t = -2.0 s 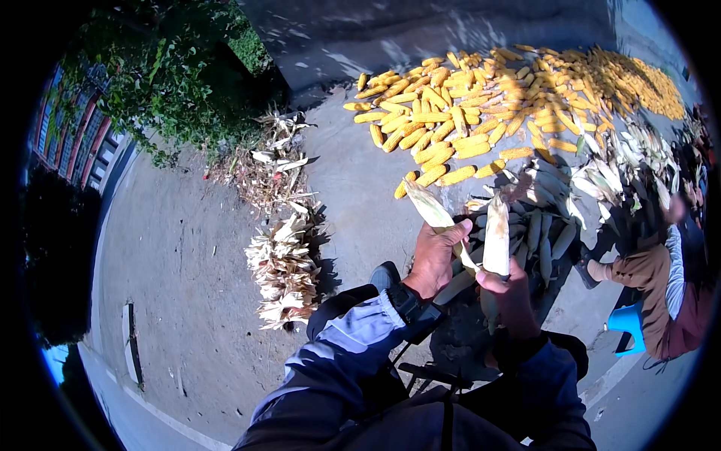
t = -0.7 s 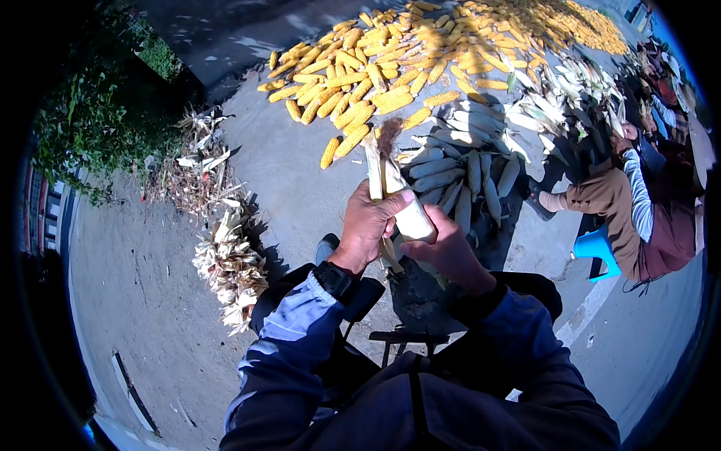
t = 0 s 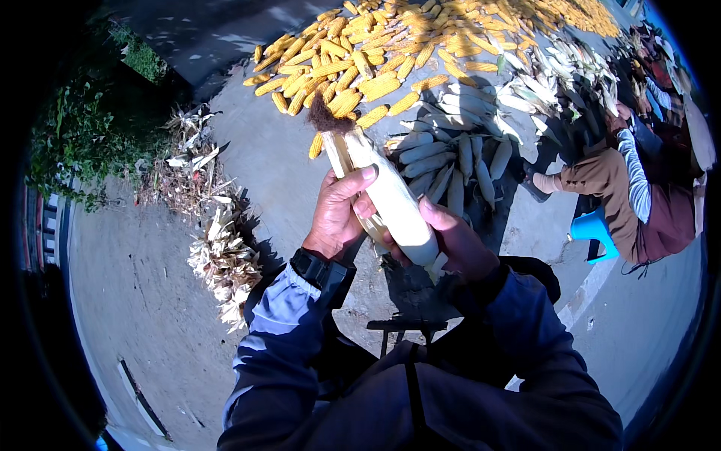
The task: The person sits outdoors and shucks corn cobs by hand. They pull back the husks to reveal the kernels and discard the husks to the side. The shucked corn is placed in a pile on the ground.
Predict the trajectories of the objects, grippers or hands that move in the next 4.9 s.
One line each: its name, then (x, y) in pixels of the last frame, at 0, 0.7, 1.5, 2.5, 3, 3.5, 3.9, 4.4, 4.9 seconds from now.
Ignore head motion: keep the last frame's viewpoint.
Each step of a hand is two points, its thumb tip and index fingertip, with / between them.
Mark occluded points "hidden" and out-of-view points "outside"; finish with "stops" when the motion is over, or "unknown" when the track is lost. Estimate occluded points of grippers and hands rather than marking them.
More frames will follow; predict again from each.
ear of corn in pale husk: (391, 198) (431, 168) (427, 165) (423, 167) (429, 172) (433, 176) (435, 173) (426, 173) (402, 179)
bunch of corn husk leaves: (353, 186) (402, 193) (420, 209) (402, 202) (377, 186) (388, 190) (386, 193) (376, 188) (333, 167)
left hand: (368, 168)/(373, 164) (420, 225)/(422, 202) (431, 226)/(433, 216) (427, 215)/(433, 211) (400, 185)/(410, 179) (407, 189)/(418, 190) (410, 198)/(414, 193) (407, 196)/(401, 193) (364, 162)/(358, 160)
right hand: (424, 198)/(390, 215) (435, 183)/(422, 178) (430, 190)/(422, 180) (416, 186)/(420, 178) (428, 174)/(421, 179) (442, 165)/(423, 168) (446, 164)/(423, 177) (434, 175)/(418, 181) (409, 202)/(404, 193)

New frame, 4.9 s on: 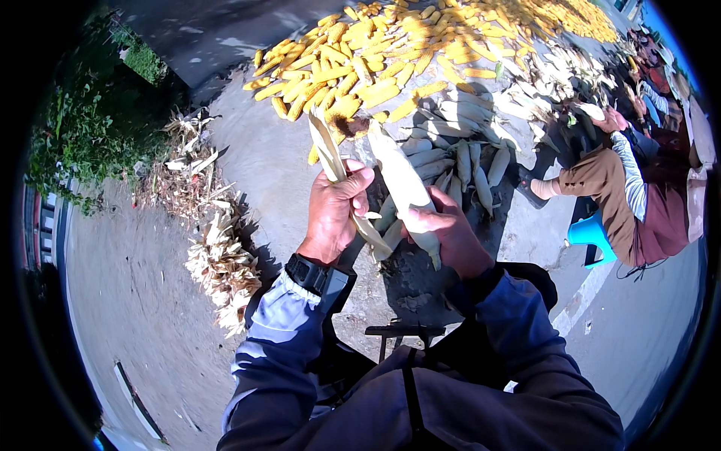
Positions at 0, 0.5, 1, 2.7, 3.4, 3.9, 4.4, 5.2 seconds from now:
ear of corn in pale husk: (404, 187) (387, 190) (387, 191) (397, 193) (400, 205) (408, 222) (416, 217) (436, 202)
bunch of corn husk leaves: (337, 175) (322, 168) (314, 167) (326, 179) (357, 179) (357, 186) (370, 195) (343, 185)
left hand: (367, 170)/(361, 168) (355, 163)/(343, 160) (344, 160)/(334, 160) (357, 185)/(349, 177) (383, 190)/(381, 182) (378, 186)/(382, 186) (390, 202)/(394, 206) (369, 184)/(366, 177)
right hand: (412, 210)/(407, 201) (398, 239)/(398, 203) (397, 243)/(406, 197) (397, 225)/(402, 208) (396, 228)/(396, 212) (422, 189)/(389, 211) (415, 189)/(400, 200) (442, 169)/(426, 184)

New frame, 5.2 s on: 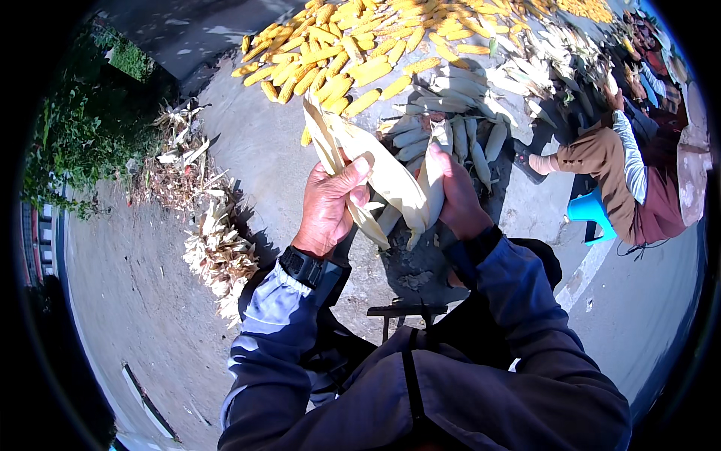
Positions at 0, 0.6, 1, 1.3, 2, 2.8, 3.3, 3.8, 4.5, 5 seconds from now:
ear of corn in pale husk: (433, 178) (431, 173) (435, 173) (437, 172) (429, 173) (428, 175) (431, 169) (427, 170) (458, 152) (465, 145)
bunch of corn husk leaves: (336, 163) (362, 165) (368, 172) (346, 168) (381, 183) (392, 194) (383, 196) (390, 200) (404, 219) (406, 220)
left hand: (362, 161)/(359, 154) (390, 174)/(385, 164) (395, 184)/(399, 175) (377, 171)/(375, 166) (400, 190)/(406, 188) (410, 209)/(417, 206) (409, 207)/(413, 196) (411, 214)/(411, 209) (413, 237)/(412, 224) (420, 225)/(420, 227)
right hand: (438, 144)/(422, 160) (422, 156)/(419, 160) (435, 146)/(426, 159) (437, 143)/(427, 155) (410, 168)/(424, 172) (415, 163)/(417, 164) (420, 160)/(422, 163) (415, 164)/(417, 165) (450, 134)/(447, 141) (462, 125)/(457, 133)

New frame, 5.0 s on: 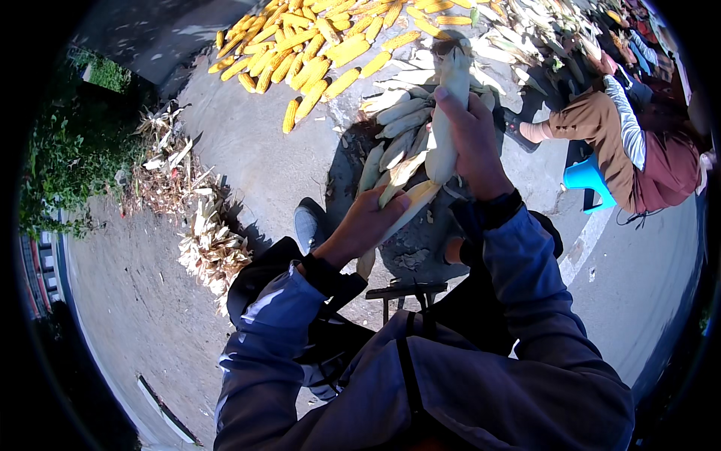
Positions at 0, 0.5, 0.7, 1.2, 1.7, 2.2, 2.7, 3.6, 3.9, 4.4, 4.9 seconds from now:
ear of corn in pale husk: (447, 113) (447, 112) (442, 111) (416, 127) (397, 166) (408, 208) (405, 235) (427, 223) (445, 211) stops
bunch of corn husk leaves: (392, 197) (399, 209) (400, 206) (401, 204) (405, 224) (401, 253) (401, 264) (397, 267) (408, 253) (409, 256) (400, 258)
left hand: (407, 201)/(408, 203) (420, 226)/(412, 231) (414, 218)/(407, 227) (416, 217)/(411, 220) (410, 238)/(403, 232) (403, 266)/(399, 260) (406, 277)/(407, 269) (404, 284)/(406, 275) (409, 272)/(408, 264) (415, 276)/(418, 267) (412, 277)/(414, 265)
right hand: (441, 91)/(438, 101) (442, 89)/(438, 99) (432, 104)/(430, 103) (407, 146)/(409, 133) (390, 191)/(397, 172) (407, 220)/(404, 215) (402, 262)/(401, 233) (412, 238)/(413, 223) (437, 210)/(429, 222) (443, 225)/(434, 225) (434, 230)/(423, 226)

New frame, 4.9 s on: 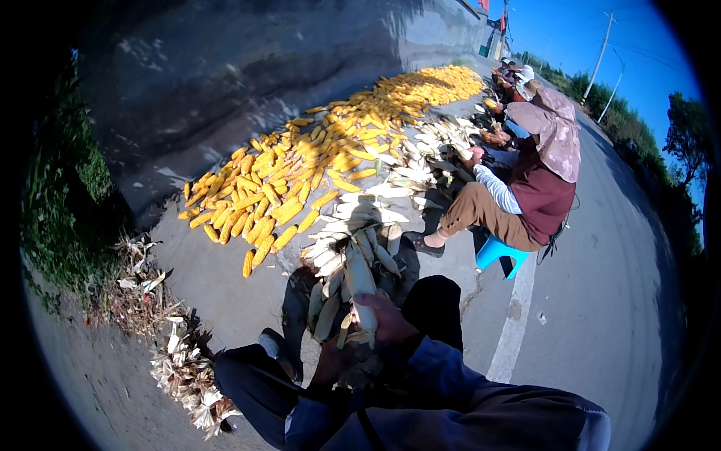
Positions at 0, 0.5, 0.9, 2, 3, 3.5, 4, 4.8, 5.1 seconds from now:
ear of corn in pale husk: (363, 289) (364, 272) (358, 276) (366, 286) (339, 262) (340, 271) (346, 221) (335, 226) (330, 229)
bunch of corn husk leaves: (345, 334) (348, 335) (347, 336) (349, 332) (342, 328) (336, 315) (332, 282) stops
left hand: (357, 344)/(357, 339) (355, 342)/(355, 343) (354, 341)/(353, 342) (352, 340)/(348, 340) (347, 335)/(346, 334) (344, 321)/(345, 329) (343, 290)/(341, 294) (350, 275)/(348, 287) (348, 278)/(347, 290)
right hand: (358, 297)/(352, 301) (352, 292)/(360, 284) (346, 293)/(355, 292) (355, 295)/(359, 294) (331, 281)/(334, 279) (333, 269)/(335, 275) (339, 227)/(338, 225) (326, 242)/(332, 237) (321, 244)/(325, 240)

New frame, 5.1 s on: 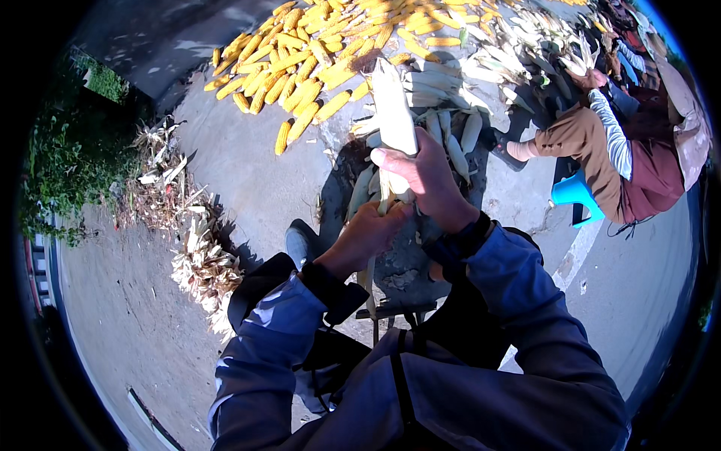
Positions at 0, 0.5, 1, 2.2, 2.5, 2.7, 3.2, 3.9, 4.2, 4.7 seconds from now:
ear of corn in pale husk: (395, 126) (386, 154) (392, 155) (413, 122) (412, 119) (418, 119) (430, 129) (399, 151) (414, 139) (414, 132)
bunch of corn husk leaves: (383, 207) (386, 218) (384, 221) (392, 202) (396, 204) (399, 208) (359, 203) (359, 211) (372, 209) (369, 204)
left hand: (409, 207)/(403, 223) (412, 228)/(406, 236) (407, 237)/(404, 243) (403, 208)/(392, 212) (404, 206)/(389, 213) (402, 215)/(392, 210) (386, 201)/(387, 217) (376, 185)/(393, 197) (399, 216)/(398, 215) (388, 200)/(389, 213)
right hand: (376, 153)/(385, 141) (380, 150)/(373, 164) (403, 134)/(374, 158) (392, 137)/(401, 134) (389, 138)/(406, 136) (397, 132)/(406, 134) (427, 117)/(415, 127) (405, 163)/(379, 164) (415, 148)/(393, 148) (412, 136)/(395, 136)

